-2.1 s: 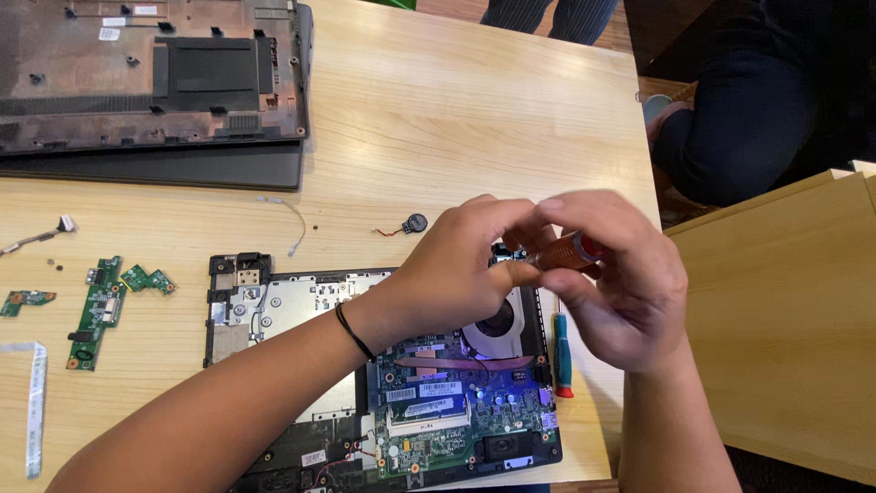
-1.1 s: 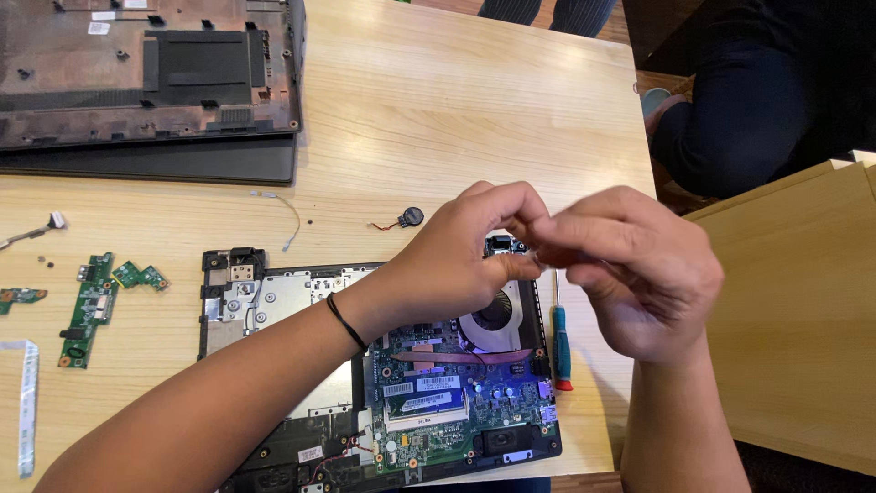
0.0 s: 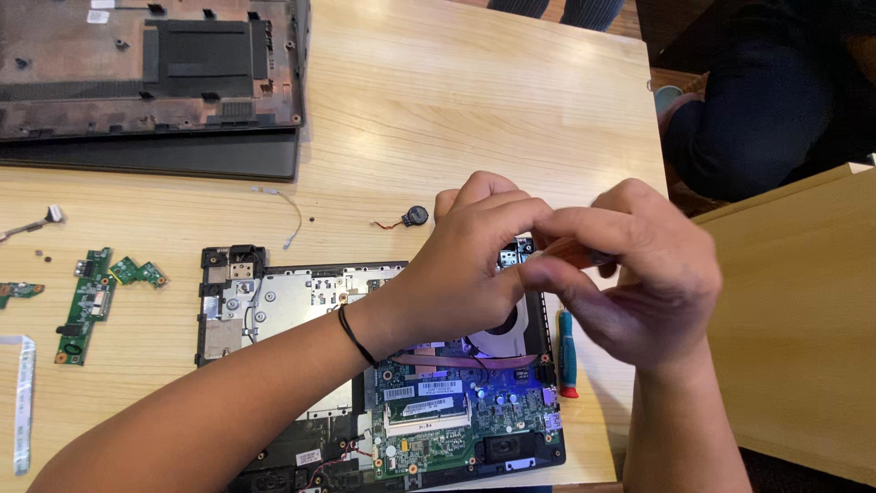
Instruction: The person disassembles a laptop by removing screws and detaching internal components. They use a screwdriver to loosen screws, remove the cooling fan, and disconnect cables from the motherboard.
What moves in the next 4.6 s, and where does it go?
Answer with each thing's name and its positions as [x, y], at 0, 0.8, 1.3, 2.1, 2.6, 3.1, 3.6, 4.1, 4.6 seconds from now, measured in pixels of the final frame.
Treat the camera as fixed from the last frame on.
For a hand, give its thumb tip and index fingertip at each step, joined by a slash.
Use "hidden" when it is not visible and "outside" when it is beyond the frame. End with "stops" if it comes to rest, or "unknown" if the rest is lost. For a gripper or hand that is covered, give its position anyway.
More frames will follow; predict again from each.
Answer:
red screwdriver with clear and orange handle: [558, 253] [552, 254] [558, 257] [584, 219] [603, 214] [585, 227] [582, 232] [615, 203] [616, 236]
left hand: [560, 268]/[555, 245] [563, 275]/[556, 244] [554, 274]/[556, 248] [522, 245]/[534, 235] [489, 282]/[483, 288] [478, 315]/[487, 285] [486, 334]/[487, 303] [510, 344]/[518, 326] [504, 378]/[537, 330]
right hand: [537, 258]/[549, 220] [529, 273]/[552, 227] [525, 273]/[554, 239] [594, 210]/[614, 151] [624, 197]/[643, 142] [597, 219]/[614, 172] [592, 231]/[608, 176] [643, 178]/[651, 140] [640, 237]/[667, 180]

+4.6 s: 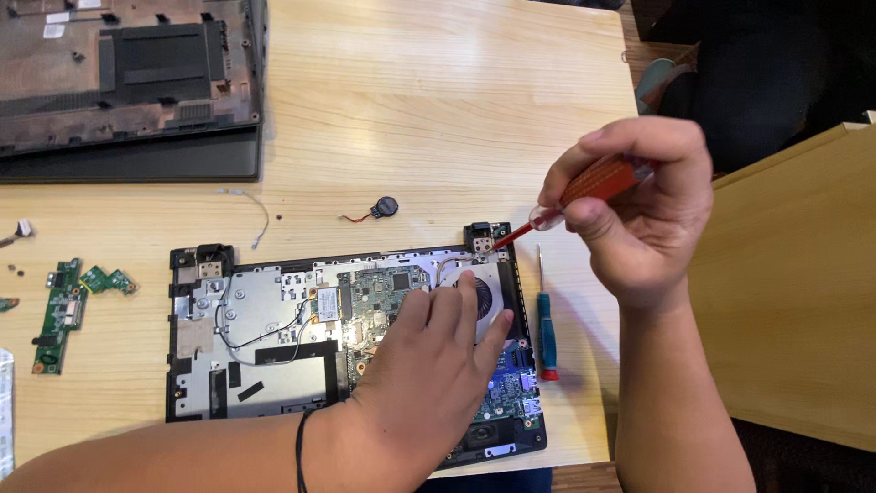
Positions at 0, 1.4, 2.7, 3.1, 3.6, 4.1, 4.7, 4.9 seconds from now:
red screwdriver with clear and orange handle: [558, 210] [491, 248] hidden [488, 255] [513, 244] [544, 251] [592, 249] [661, 260]
left hand: [479, 364]/[511, 314] [487, 259]/[469, 234] [479, 245]/[490, 237] [499, 245]/[505, 235] [504, 233]/[501, 227] [463, 271]/[462, 265] [463, 282]/[463, 255] [486, 333]/[474, 282]
right hand: [578, 208]/[607, 147] [486, 245]/[531, 232] [490, 243]/[538, 231] [482, 239]/[516, 221] [535, 221]/[558, 227] [564, 224]/[571, 240] [630, 220]/[620, 237] [732, 248]/[704, 256]

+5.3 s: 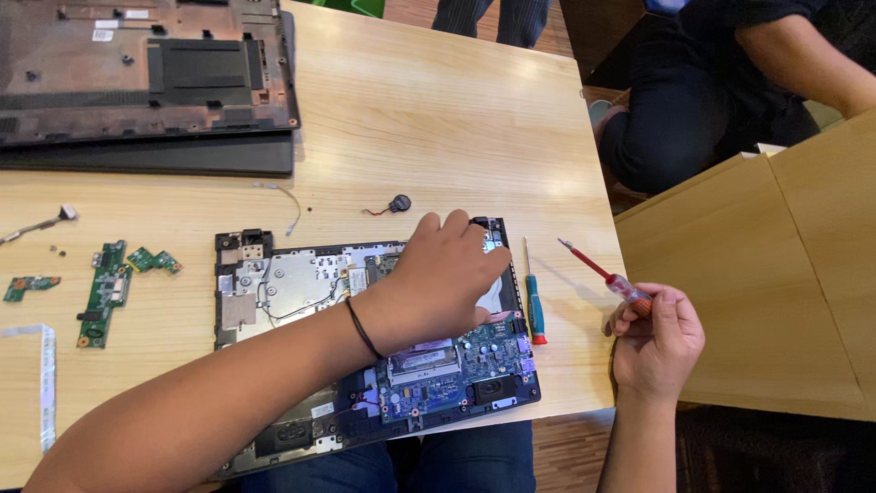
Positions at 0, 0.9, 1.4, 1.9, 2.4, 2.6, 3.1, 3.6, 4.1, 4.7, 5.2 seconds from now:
red screwdriver with clear and orange handle: [620, 285] [609, 284] [609, 279] [606, 279] [610, 278] [617, 278] [616, 284] [615, 284] [612, 287] [649, 310] outside
left hand: [481, 315]/[492, 260] [501, 319]/[492, 257] [491, 309]/[499, 261] [498, 296]/[499, 275] [497, 294]/[506, 284] [489, 325]/[509, 290] outside outside [37, 256]/[60, 249] [52, 270]/[68, 271] [357, 461]/[352, 434]
right hand: [669, 290]/[644, 286] [658, 288]/[636, 292] [652, 282]/[637, 288] [653, 285]/[636, 294] [651, 286]/[637, 292] [655, 283]/[643, 291] [656, 289]/[643, 297] [655, 291]/[641, 299] [653, 293]/[639, 302] [694, 334]/[678, 321] outside

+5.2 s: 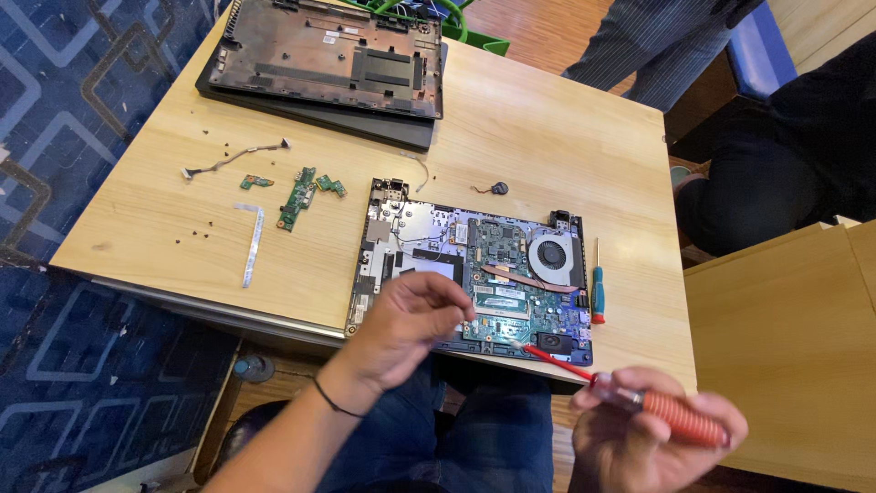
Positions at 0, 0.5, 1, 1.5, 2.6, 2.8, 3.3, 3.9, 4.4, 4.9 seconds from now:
red screwdriver with clear and orange handle: [619, 393] [595, 422] [594, 417] [611, 399] [599, 251] [592, 247] [580, 237] [576, 224] [573, 243] [577, 251]
tiny screw: [465, 319] [489, 341] [488, 339] [501, 326] hidden hidden hidden hidden hidden hidden
left hand: [462, 320]/[462, 301] [482, 332]/[484, 329] [488, 330]/[484, 331] [487, 333]/[487, 309] [495, 269]/[513, 278] [492, 270]/[509, 277] [521, 264]/[533, 255] [586, 257]/[590, 242] [584, 252]/[602, 218] [572, 265]/[604, 216]
right hand: [658, 418]/[699, 402] [635, 476]/[672, 462] [632, 457]/[673, 452] [637, 427]/[697, 422] [614, 249]/[656, 231] [607, 245]/[647, 226] [590, 238]/[595, 222] [633, 231]/[586, 211] [564, 236]/[635, 247] [589, 245]/[590, 239]

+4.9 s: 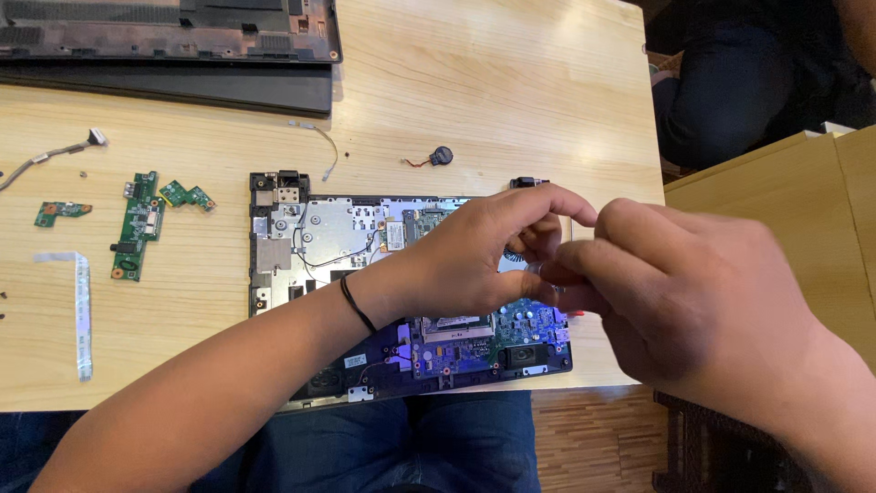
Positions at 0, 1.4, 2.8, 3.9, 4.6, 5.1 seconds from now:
red screwdriver with clear and orange handle: [554, 283] hidden [684, 298] stops
left hand: [548, 289]/[590, 224] [536, 279]/[587, 223] [490, 273]/[501, 290] [520, 292]/[515, 299] [505, 277]/[508, 294] [494, 277]/[510, 295]
right hand: [572, 272]/[572, 265] [609, 302]/[560, 289] [703, 323]/[714, 312] stops

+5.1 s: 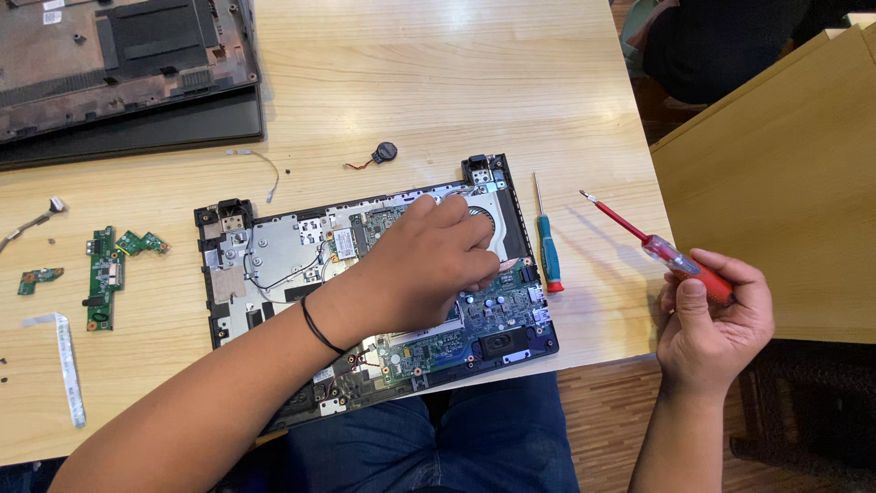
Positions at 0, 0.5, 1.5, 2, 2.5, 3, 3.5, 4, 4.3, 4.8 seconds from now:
red screwdriver with clear and orange handle: [662, 251] [623, 248] [577, 232] [577, 232] [577, 232] [577, 232] [577, 243] [605, 239] [598, 267] [580, 264]
small teal screwdriver with red cap: [545, 234] [545, 234] [545, 234] [545, 234] [545, 234] [545, 234] [582, 205] [574, 209] [556, 203] [532, 187]
left hand: [454, 265]/[470, 281] [439, 274]/[463, 274] [467, 290]/[476, 283] [466, 288]/[478, 280] [473, 288]/[476, 279] [465, 290]/[472, 279] [465, 291]/[472, 280] [465, 290]/[473, 280] [465, 288]/[474, 278] [454, 213]/[477, 164]
right hand: [689, 275]/[703, 261] [639, 272]/[655, 253] [478, 316]/[475, 311] [535, 278]/[532, 278] [497, 312]/[474, 305] [497, 322]/[477, 304] [563, 264]/[577, 234] [591, 286]/[576, 218] [602, 301]/[585, 214] [587, 294]/[541, 202]

